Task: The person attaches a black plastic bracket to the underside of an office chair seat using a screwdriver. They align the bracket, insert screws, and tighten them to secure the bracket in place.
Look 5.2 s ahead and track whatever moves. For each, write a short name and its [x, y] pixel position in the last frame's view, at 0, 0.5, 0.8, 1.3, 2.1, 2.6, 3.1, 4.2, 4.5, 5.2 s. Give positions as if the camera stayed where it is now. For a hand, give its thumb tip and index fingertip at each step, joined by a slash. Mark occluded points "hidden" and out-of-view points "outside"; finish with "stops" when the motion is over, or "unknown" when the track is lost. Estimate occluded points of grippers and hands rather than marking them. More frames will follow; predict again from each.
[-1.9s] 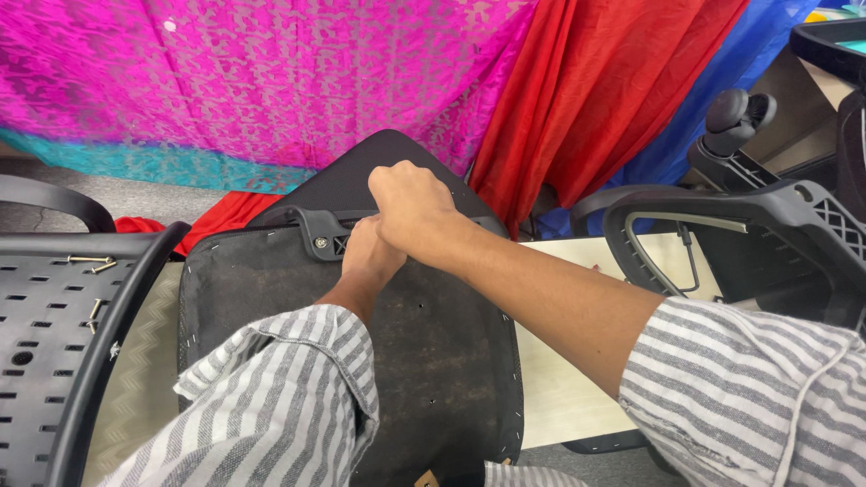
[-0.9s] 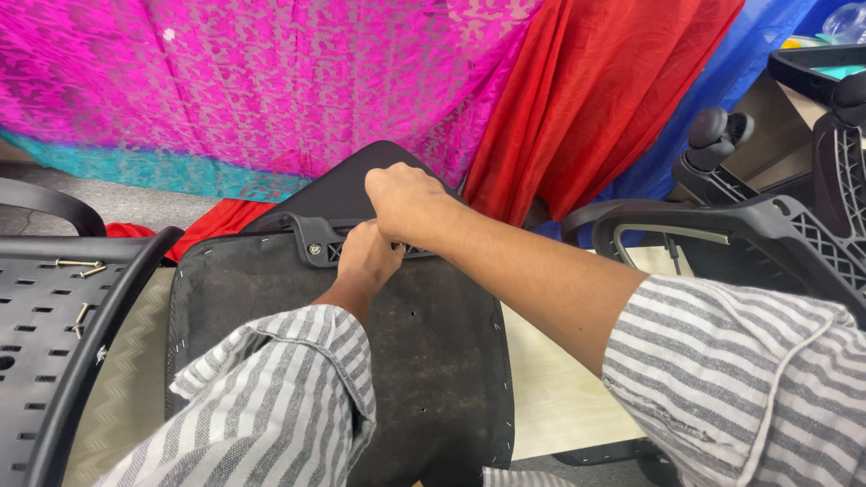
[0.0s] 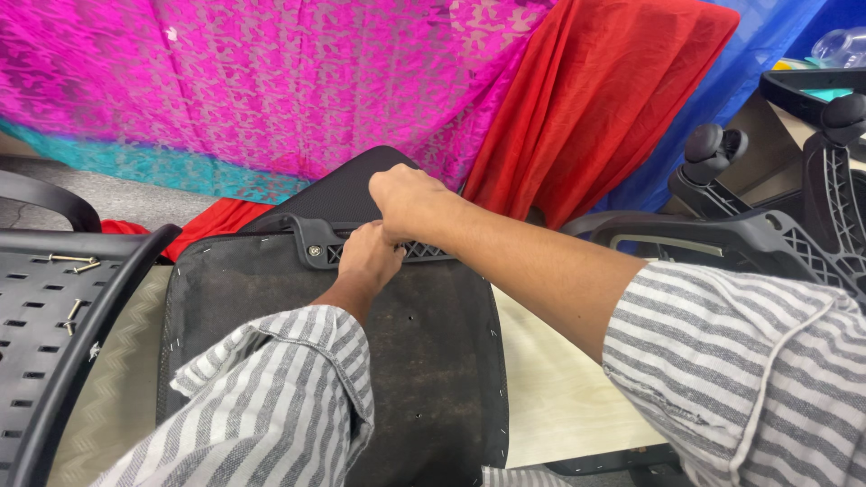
black-handled screwdriver: [399, 239] [398, 241] [398, 243] [397, 245] [396, 242] [401, 237] [409, 231] [443, 255] [442, 267] [450, 276]
left hand: [400, 251]/[395, 243] [400, 251]/[394, 242] [399, 251]/[395, 243] [397, 260]/[389, 239] [397, 262]/[396, 247] [395, 259]/[398, 245] [390, 253]/[385, 251] [400, 261]/[398, 243] [398, 259]/[394, 252] [409, 272]/[399, 247]
right hand: [401, 237]/[400, 212] [388, 226]/[395, 198] [388, 230]/[392, 211] [385, 225]/[391, 204] [400, 226]/[416, 220] [412, 223]/[415, 208] [421, 237]/[418, 222] [446, 254]/[459, 256] [444, 268]/[463, 274] [458, 271]/[468, 282]

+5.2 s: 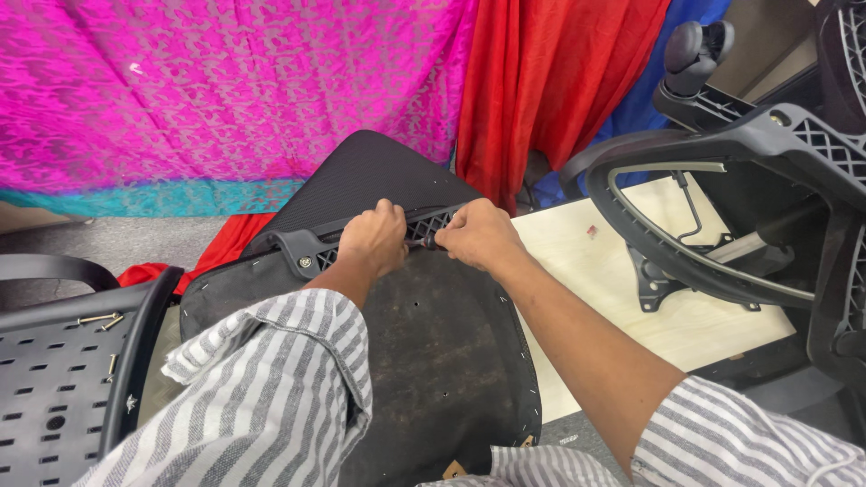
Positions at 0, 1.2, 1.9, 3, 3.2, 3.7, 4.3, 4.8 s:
black-handled screwdriver: [433, 243] [434, 248] [441, 260] [432, 262] [431, 261] [426, 262] [428, 265] [391, 274]
left hand: [401, 250]/[386, 228] [390, 236]/[381, 225] [388, 244]/[380, 224] [391, 247]/[385, 225] [386, 243]/[381, 230] [392, 234]/[382, 232] [404, 239]/[385, 239] [369, 259]/[363, 267]
right hand: [440, 237]/[452, 245] [443, 245]/[455, 253] [449, 259]/[462, 256] [443, 260]/[453, 261] [440, 258]/[454, 258] [435, 261]/[447, 261] [434, 261]/[445, 264] [396, 271]/[404, 265]

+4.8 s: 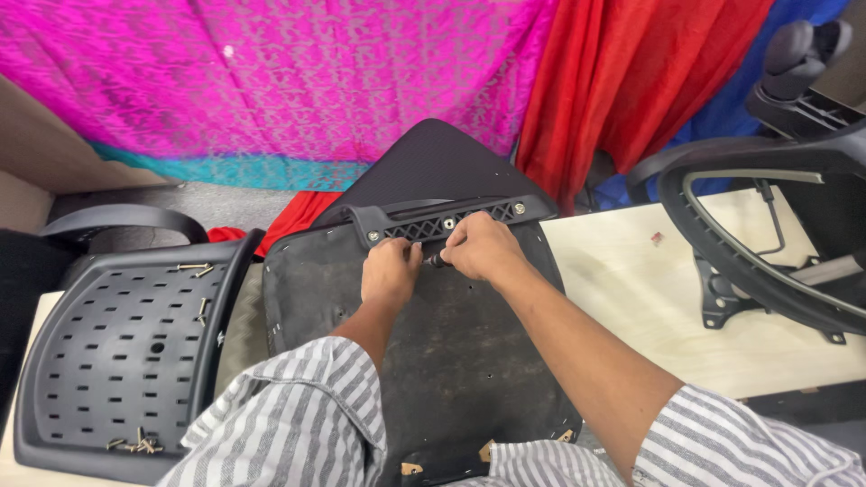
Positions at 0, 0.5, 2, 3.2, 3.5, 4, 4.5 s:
black-handled screwdriver: [438, 260] [326, 292] [347, 263] [541, 184] stops
brass-coloured screw: [411, 248] [316, 280] hidden hidden hidden hidden hidden
left hand: [418, 243]/[411, 250] [310, 282]/[309, 289] [318, 294]/[316, 275] [469, 244]/[466, 200] [464, 265]/[460, 196] [465, 270]/[463, 194] [464, 272]/[464, 194]
right hand: [444, 257]/[452, 252] [328, 280]/[337, 278] [353, 258]/[359, 255] [549, 184]/[552, 172] stops

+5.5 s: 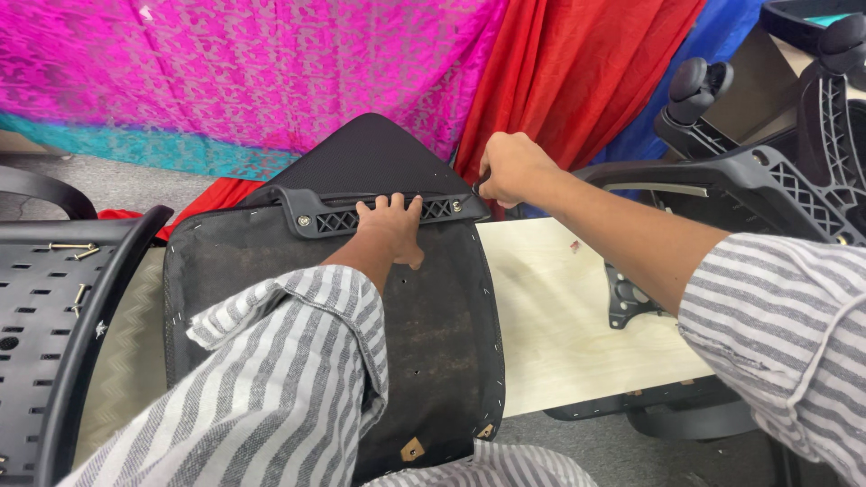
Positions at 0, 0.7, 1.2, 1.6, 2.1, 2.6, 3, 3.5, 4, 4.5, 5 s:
left hand: [413, 269]/[416, 197] [419, 261]/[413, 208] [420, 254]/[415, 204] [425, 257]/[414, 204] [421, 259]/[412, 208] [425, 253]/[413, 204] [420, 252]/[411, 207] [425, 241]/[401, 199] [421, 239]/[389, 209] stops
right hand: [486, 193]/[487, 184] [482, 178]/[489, 182] [506, 197]/[506, 189] [495, 185]/[483, 181] [484, 179]/[498, 182] [497, 182]/[499, 180] [492, 173]/[491, 170] [490, 181]/[497, 181] [497, 183]/[498, 182] [488, 199]/[477, 191] [474, 167]/[507, 164]

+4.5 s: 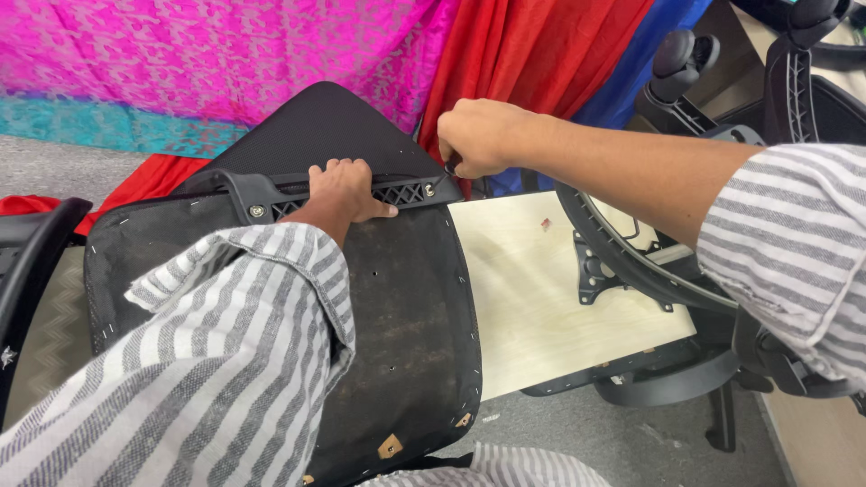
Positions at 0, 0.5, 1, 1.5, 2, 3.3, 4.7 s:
right hand: [465, 171]/[453, 163] [450, 137]/[484, 135] [461, 143]/[469, 151] [463, 157]/[454, 150] [465, 157]/[480, 163] [445, 150]/[459, 159] [452, 152]/[465, 157]

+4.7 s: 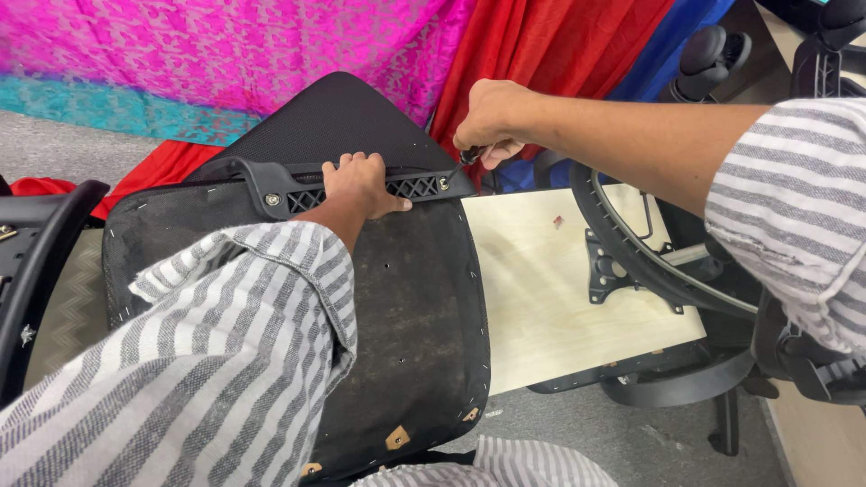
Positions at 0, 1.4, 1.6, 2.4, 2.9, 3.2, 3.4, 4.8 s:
black-handled screwdriver: [471, 154] [485, 143] [482, 159] [499, 180] [500, 169] [495, 169] [489, 173] [525, 177]
right hand: [467, 149]/[480, 154] [471, 139]/[501, 107] [474, 157]/[501, 134] [496, 172]/[522, 168] [504, 175]/[508, 160] [509, 183]/[495, 165] [498, 170]/[507, 161] [505, 174]/[540, 152]

